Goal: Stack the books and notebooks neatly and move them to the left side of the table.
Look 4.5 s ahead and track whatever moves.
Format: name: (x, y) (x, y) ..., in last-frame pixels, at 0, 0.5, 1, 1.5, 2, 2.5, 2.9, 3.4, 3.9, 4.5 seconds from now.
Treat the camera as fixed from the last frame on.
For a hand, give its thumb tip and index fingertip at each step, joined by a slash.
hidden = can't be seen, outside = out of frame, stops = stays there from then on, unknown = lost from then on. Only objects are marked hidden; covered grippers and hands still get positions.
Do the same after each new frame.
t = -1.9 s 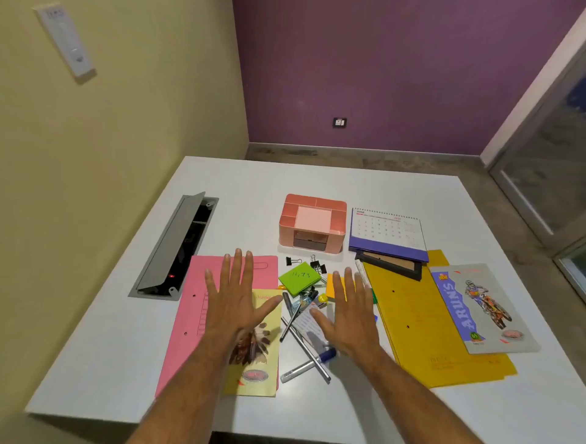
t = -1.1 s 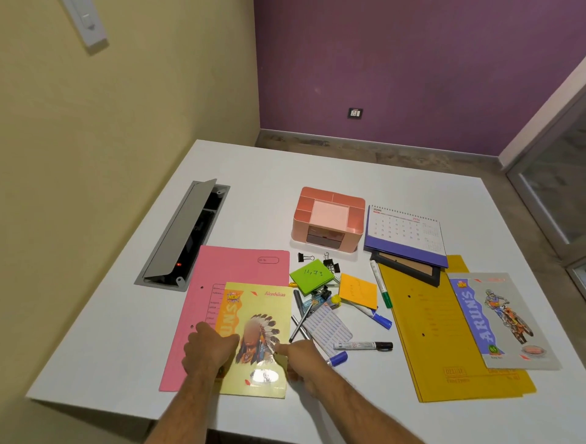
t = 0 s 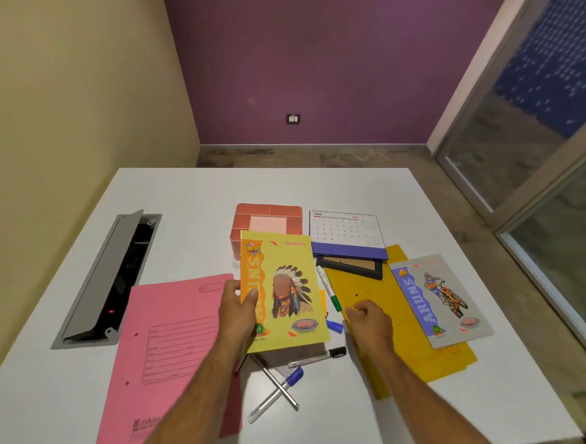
yellow notebook with headdress picture: (282, 291) (322, 281) (320, 281) (316, 262) (322, 234) (206, 220) (163, 219) hidden hidden hidden
grey notebook with motorbike picture: (440, 298) (439, 297) (440, 267) (340, 247) (299, 260) (263, 261) (223, 247) (197, 207) (197, 194) (206, 201)
left hand: (253, 288)/(252, 286) (292, 281)/(291, 280) (296, 282)/(287, 253) (314, 253)/(306, 244) (285, 271)/(273, 246) (239, 262)/(225, 239) (197, 284)/(196, 258) (168, 236)/(174, 218) (171, 211)/(176, 206) (183, 219)/(185, 219)
right hand: (356, 309)/(361, 309) (424, 335)/(435, 329) (442, 304)/(442, 300) (359, 278)/(351, 279) (301, 303)/(308, 283) (306, 270)/(293, 274) (264, 251)/(257, 262) (225, 222)/(219, 220) (215, 211)/(223, 204) (218, 221)/(227, 212)

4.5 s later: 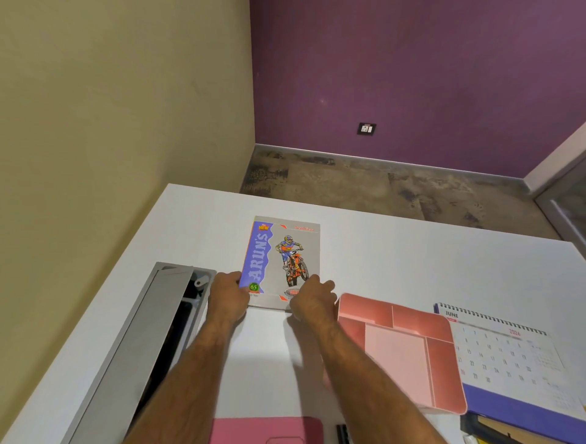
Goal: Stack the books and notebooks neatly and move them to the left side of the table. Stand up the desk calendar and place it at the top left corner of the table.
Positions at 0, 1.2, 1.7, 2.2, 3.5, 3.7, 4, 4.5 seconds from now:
spiral desk calendar: (513, 371) (512, 370) (494, 364) (547, 335) (432, 267) (421, 277) (397, 282) (378, 274)
left hand: (246, 286)/(248, 286) (568, 359)/(509, 325) (540, 391)/(472, 351) (567, 373)/(498, 320) (462, 341)/(426, 299) (353, 275)/(313, 255) (324, 285)/(339, 306) (311, 288)/(322, 302)
right hand: (300, 305)/(312, 287) (557, 363)/(578, 363) (555, 394)/(572, 410) outside (565, 306)/(545, 287) (562, 300)/(547, 285) (527, 301)/(529, 286) (491, 303)/(511, 310)

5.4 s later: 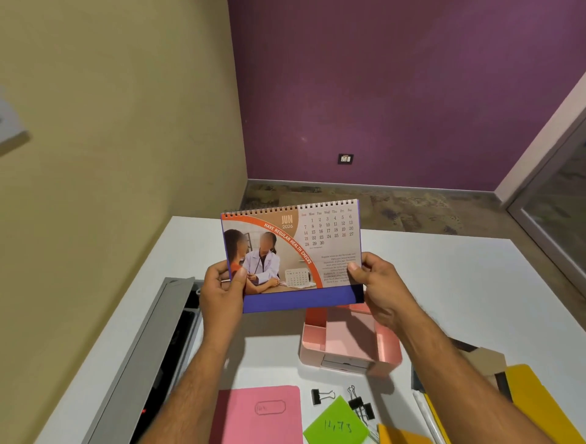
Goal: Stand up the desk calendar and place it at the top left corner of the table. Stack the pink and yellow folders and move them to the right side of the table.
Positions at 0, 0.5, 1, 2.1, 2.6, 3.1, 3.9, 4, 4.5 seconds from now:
spiral desk calendar: (293, 255) (221, 225) (187, 234) stops
pink folder: (258, 416) (258, 416) (258, 416) (258, 416) (258, 416) (258, 416) (258, 416) (258, 416) outside
left hand: (243, 268)/(238, 264) (177, 238)/(173, 240) (151, 248)/(147, 248) (163, 250)/(154, 249) (159, 239)/(135, 240) (201, 243)/(186, 237) (206, 422)/(184, 401) (207, 436)/(184, 414) outside
right hand: (349, 265)/(341, 263) (268, 224)/(266, 223) (226, 225)/(227, 221) (228, 236)/(231, 227) (244, 224)/(252, 213) (296, 230)/(302, 218) (297, 389)/(301, 365) (300, 391)/(304, 366) outside

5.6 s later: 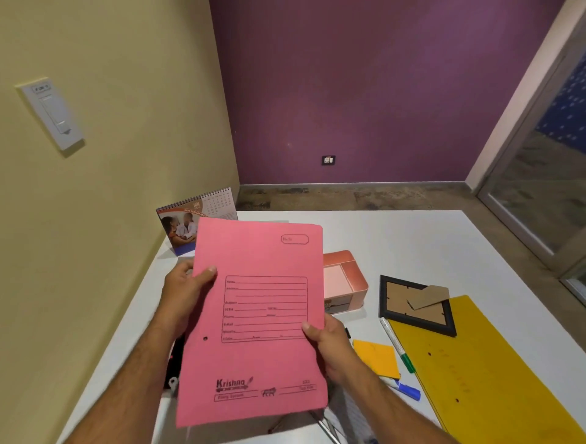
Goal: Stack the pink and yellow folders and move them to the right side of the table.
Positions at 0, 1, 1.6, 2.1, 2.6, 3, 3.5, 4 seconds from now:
pink folder: (256, 320) (376, 333) (364, 338) (362, 335) (377, 333) (385, 332) (388, 402) (363, 221)
yellow folder: (481, 375) (514, 388) (518, 376) (510, 361) (505, 350) (412, 271) (410, 282) (412, 296)
left hand: (213, 270)/(210, 265) (343, 320)/(335, 305) (334, 327)/(327, 315) (332, 322)/(325, 309) (343, 322)/(340, 289) (386, 298)/(379, 283) (379, 307)/(341, 264) (350, 315)/(336, 288)
right hand: (301, 328)/(299, 316) (439, 421)/(457, 406) (465, 401)/(467, 402) (495, 386)/(503, 390) (530, 346)/(529, 350) (445, 343)/(433, 328) (383, 356)/(386, 331) (440, 321)/(447, 301)

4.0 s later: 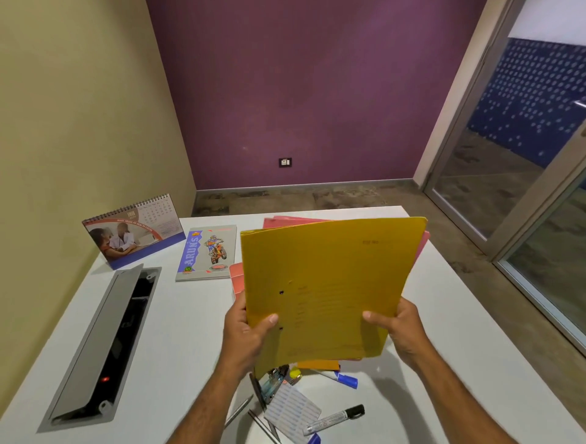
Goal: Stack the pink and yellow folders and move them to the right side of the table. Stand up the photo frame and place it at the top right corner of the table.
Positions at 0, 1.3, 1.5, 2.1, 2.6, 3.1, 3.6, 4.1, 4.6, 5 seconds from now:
pink folder: (288, 222) hidden hidden (394, 313) (408, 278) (403, 276) (396, 282) stops
yellow folder: (327, 291) (303, 294) (308, 285) (332, 254) (355, 234) (353, 244) (347, 251) stops
left hand: (276, 315)/(264, 289) (257, 306)/(246, 289) (268, 288)/(259, 272) (295, 255)/(293, 243) (326, 231)/(321, 228) (331, 240)/(321, 240) (327, 246)/(314, 248) (343, 265)/(314, 265) (349, 285)/(324, 287) (347, 293)/(335, 284)
right hand: (362, 312)/(369, 292) (346, 320)/(349, 306) (356, 307)/(358, 294) (374, 262)/(369, 252) (390, 247)/(389, 239) (383, 249)/(385, 244) (392, 263)/(393, 263) (402, 283)/(404, 279) (397, 287)/(401, 281) (396, 297)/(395, 285)

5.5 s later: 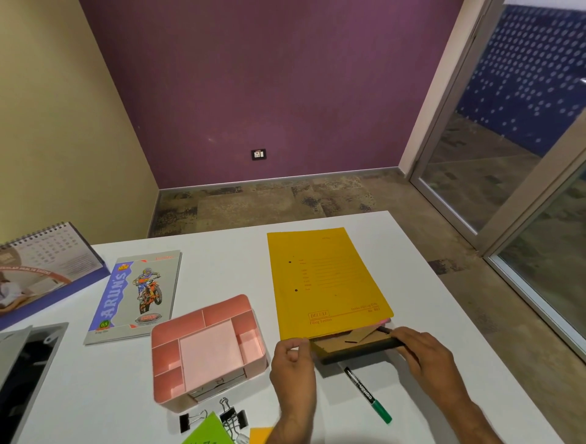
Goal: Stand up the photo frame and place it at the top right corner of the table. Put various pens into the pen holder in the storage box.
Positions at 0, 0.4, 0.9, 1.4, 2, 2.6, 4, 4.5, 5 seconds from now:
black photo frame: (357, 344) (358, 300) (345, 318) (357, 311) (401, 235) (389, 216) (387, 221) stops
white marker with green cap: (366, 394) (366, 394) (366, 394) (366, 394) (366, 394) (366, 394) (390, 341) (333, 355) (254, 317)
left hand: (302, 341)/(306, 342) (332, 330)/(320, 321) (334, 339)/(328, 319) (348, 333)/(340, 311) (337, 310)/(333, 285) (337, 315)/(331, 279) (332, 332)/(329, 312) (319, 380)/(320, 350) (253, 330)/(244, 299)
right hand: (399, 355)/(396, 336) (391, 333)/(386, 327) (363, 348)/(357, 324) (370, 317)/(364, 305) (406, 245)/(407, 238) (395, 226)/(396, 221) (390, 356)/(397, 347) (326, 365)/(332, 361) (263, 367)/(283, 345)

